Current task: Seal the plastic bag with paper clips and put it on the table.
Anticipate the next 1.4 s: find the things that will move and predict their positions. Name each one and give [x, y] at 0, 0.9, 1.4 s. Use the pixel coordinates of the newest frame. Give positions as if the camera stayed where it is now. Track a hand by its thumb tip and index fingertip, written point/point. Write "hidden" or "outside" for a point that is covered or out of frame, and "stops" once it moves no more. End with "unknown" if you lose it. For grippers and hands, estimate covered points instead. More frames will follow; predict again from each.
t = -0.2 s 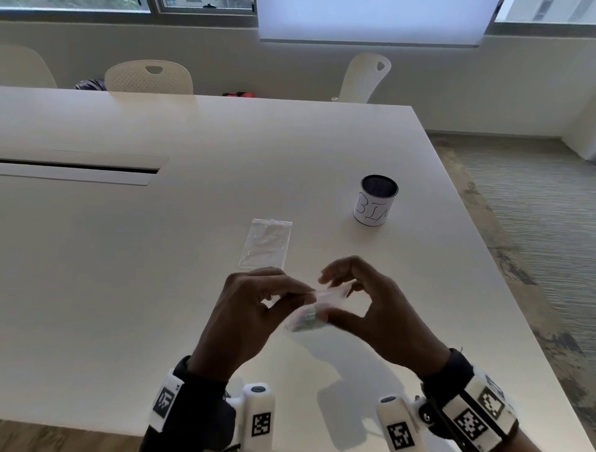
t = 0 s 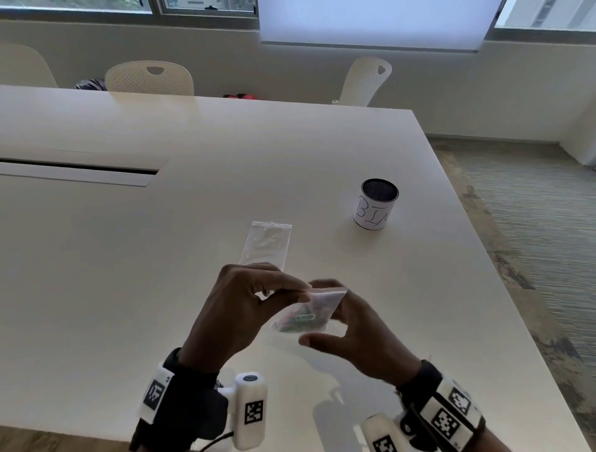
clear zip bag of colored paper clips: [309, 311] [313, 277] [307, 276]
left hand: [303, 298]/[307, 288] [294, 292]/[285, 282] [292, 286]/[276, 278]
right hand: [301, 339]/[304, 296] [310, 283]/[325, 270] [310, 279]/[312, 270]

